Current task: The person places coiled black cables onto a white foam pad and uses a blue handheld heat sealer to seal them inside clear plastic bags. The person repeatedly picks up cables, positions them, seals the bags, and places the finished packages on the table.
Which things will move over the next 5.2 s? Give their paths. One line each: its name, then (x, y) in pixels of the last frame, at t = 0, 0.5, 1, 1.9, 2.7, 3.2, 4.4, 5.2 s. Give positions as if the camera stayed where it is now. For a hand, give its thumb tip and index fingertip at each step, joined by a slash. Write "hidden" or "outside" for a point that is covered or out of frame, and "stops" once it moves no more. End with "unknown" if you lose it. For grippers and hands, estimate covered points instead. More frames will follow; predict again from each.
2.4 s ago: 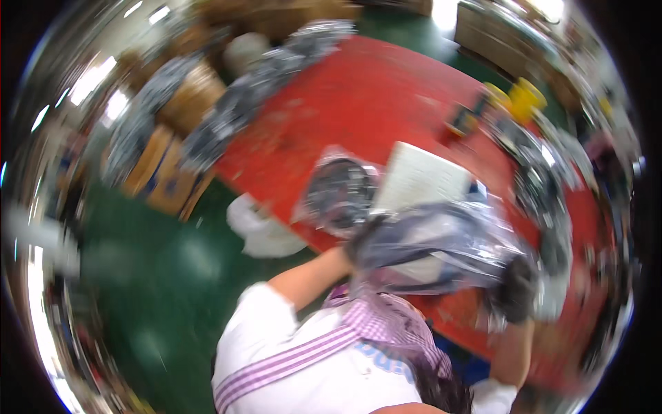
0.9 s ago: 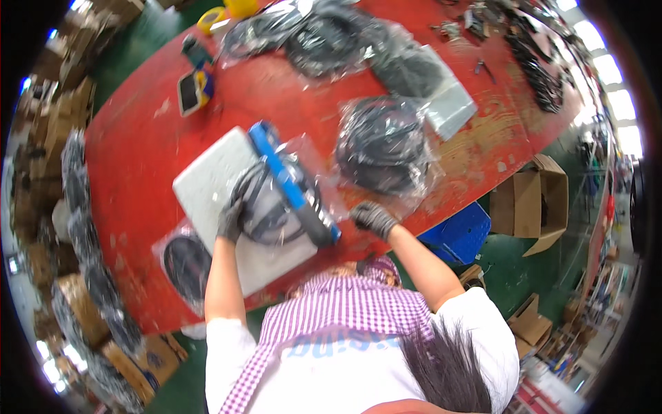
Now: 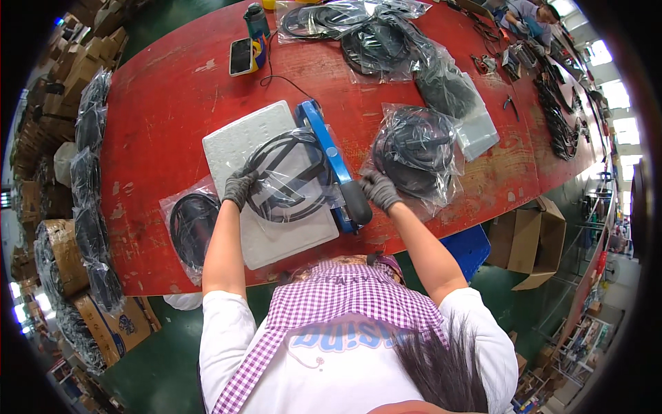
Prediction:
bagged coiled black cable: (290, 178) (294, 175) (288, 178) (282, 175) (276, 178) (284, 174) (244, 216) (201, 229)
left hand: (257, 172)/(256, 168) (258, 171)/(252, 169) (251, 182)/(249, 182) (245, 180)/(240, 179) (319, 233)/(314, 215) (263, 223)/(252, 219) (242, 240)/(237, 225) (226, 241)/(228, 242)
right hand: (358, 180)/(362, 180) (354, 139)/(353, 141) (327, 125)/(332, 127) (343, 212)/(343, 192) (345, 208)/(342, 191) (347, 208)/(343, 194) (391, 214)/(390, 208) (371, 234)/(370, 230)

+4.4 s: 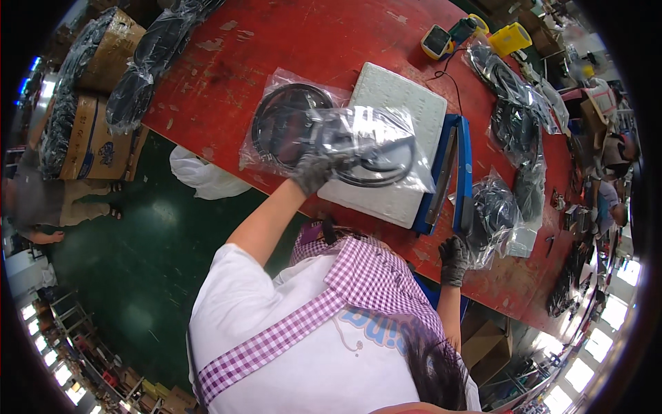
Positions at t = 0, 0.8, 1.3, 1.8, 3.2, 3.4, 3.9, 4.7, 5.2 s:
bagged coiled black cable: (370, 148) (298, 123) (298, 124) (295, 121) (292, 127) stops
bagged coiled black cable: (492, 215) (492, 215) (492, 215) (492, 215) (534, 219) (425, 206) (396, 184) (397, 150) (398, 151)
left hand: (338, 164)/(341, 149) (306, 153)/(301, 155) (317, 152)/(315, 159) (305, 163)/(308, 163) (433, 191)/(452, 215) (363, 178)/(378, 181) (366, 164)/(368, 155) (369, 132)/(367, 127) (375, 196)/(376, 194)
right hand: (457, 241)/(456, 237) (413, 245)/(415, 242) (420, 242)/(423, 238) (428, 242)/(422, 247) (599, 242)/(599, 220) (499, 247)/(493, 246) (433, 237)/(426, 246) (428, 211)/(444, 197) (428, 211)/(442, 197)

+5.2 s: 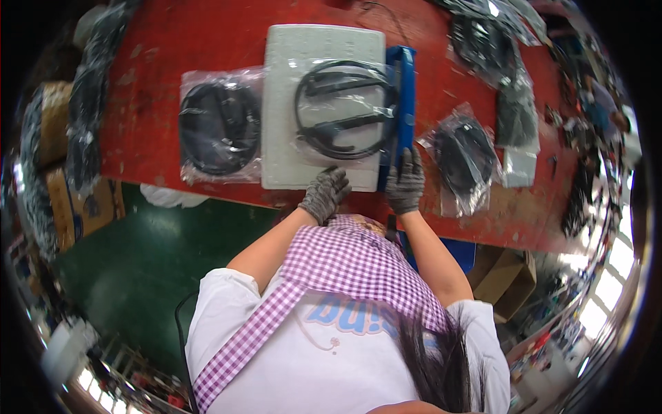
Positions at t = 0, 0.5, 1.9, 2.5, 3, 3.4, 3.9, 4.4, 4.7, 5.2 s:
bagged coiled black cable: (344, 110) (340, 106) (219, 130) (213, 129) stops
bagged coiled black cable: (463, 155) (463, 155) (503, 141) (340, 162) (356, 119) (344, 115) (341, 115) (340, 119) (343, 117) (335, 135)
left hand: (329, 168)/(333, 164) (346, 141)/(350, 143) (190, 117)/(178, 113) (280, 145)/(290, 144) (313, 97)/(311, 97) (307, 95)/(305, 96) (298, 129)/(281, 125) (306, 131)/(293, 130) (308, 127)/(291, 125) (300, 163)/(305, 163)
right hand: (396, 169)/(408, 150) (393, 170)/(405, 151) (547, 142)/(539, 144) (409, 216)/(406, 213) (412, 177)/(407, 175) (394, 168)/(415, 147) (394, 171)/(406, 154) (397, 169)/(407, 153) (397, 167)/(407, 151) (388, 202)/(386, 197)

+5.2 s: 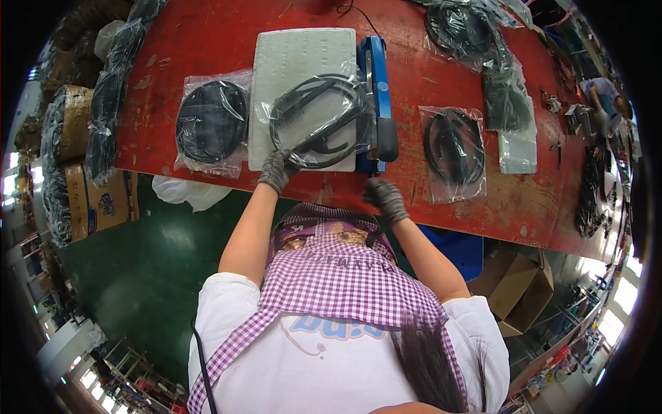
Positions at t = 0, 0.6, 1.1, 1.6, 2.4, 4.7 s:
bagged coiled black cable: (316, 121) (307, 125) (218, 120) (221, 117) (182, 7) hidden
left hand: (286, 149)/(291, 149) (290, 149)/(294, 147) (223, 157)/(229, 159) (231, 174)/(237, 158) (177, 22)/(191, 17) unknown
right hand: (371, 183)/(370, 180) (327, 149)/(328, 146) (244, 126)/(256, 127) (234, 134)/(229, 142) (195, 85)/(205, 67) (286, 197)/(295, 186)

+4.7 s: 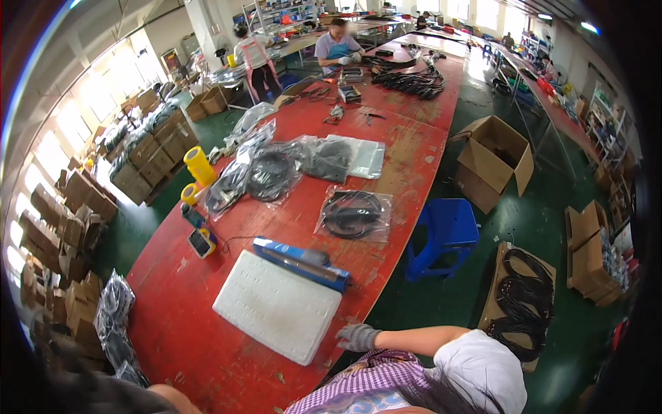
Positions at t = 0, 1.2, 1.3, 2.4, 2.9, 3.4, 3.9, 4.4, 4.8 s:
bagged coiled black cable: (353, 214) (360, 211) (360, 210) (304, 195) (307, 300) (288, 291) (288, 291) (289, 297) (289, 300)
right hand: (339, 347)/(337, 338) (381, 240)/(383, 245) (379, 241)/(380, 246) (294, 215)/(309, 226) (351, 279)/(365, 285) (320, 248)/(325, 246) (334, 280)/(326, 272) stops

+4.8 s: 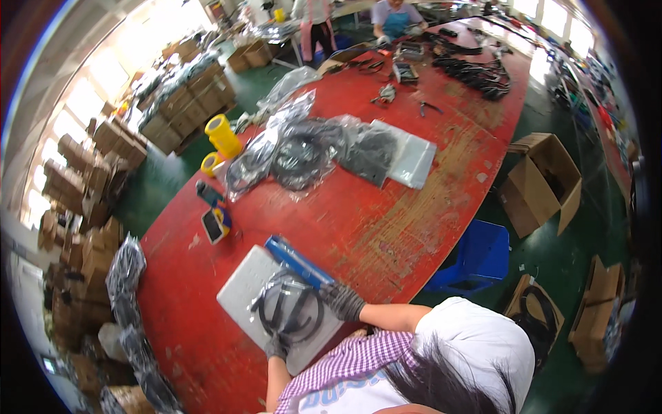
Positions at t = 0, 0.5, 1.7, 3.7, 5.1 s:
bagged coiled black cable: (289, 307) (291, 303) (243, 373) (248, 358) (248, 358)
bagged coiled black cable: (303, 157) (303, 157) (303, 157) (343, 210) hidden
bagged coiled black cable: hidden hidden hidden (353, 156) (362, 205)
left hand: (277, 329)/(282, 333) (282, 326)/(288, 325) (261, 344)/(262, 344) (356, 242)/(351, 241) (265, 188)/(270, 199)
right hand: (334, 304)/(324, 292) (330, 299)/(322, 285) (374, 258)/(377, 263) (363, 163)/(362, 170) (337, 188)/(340, 190)

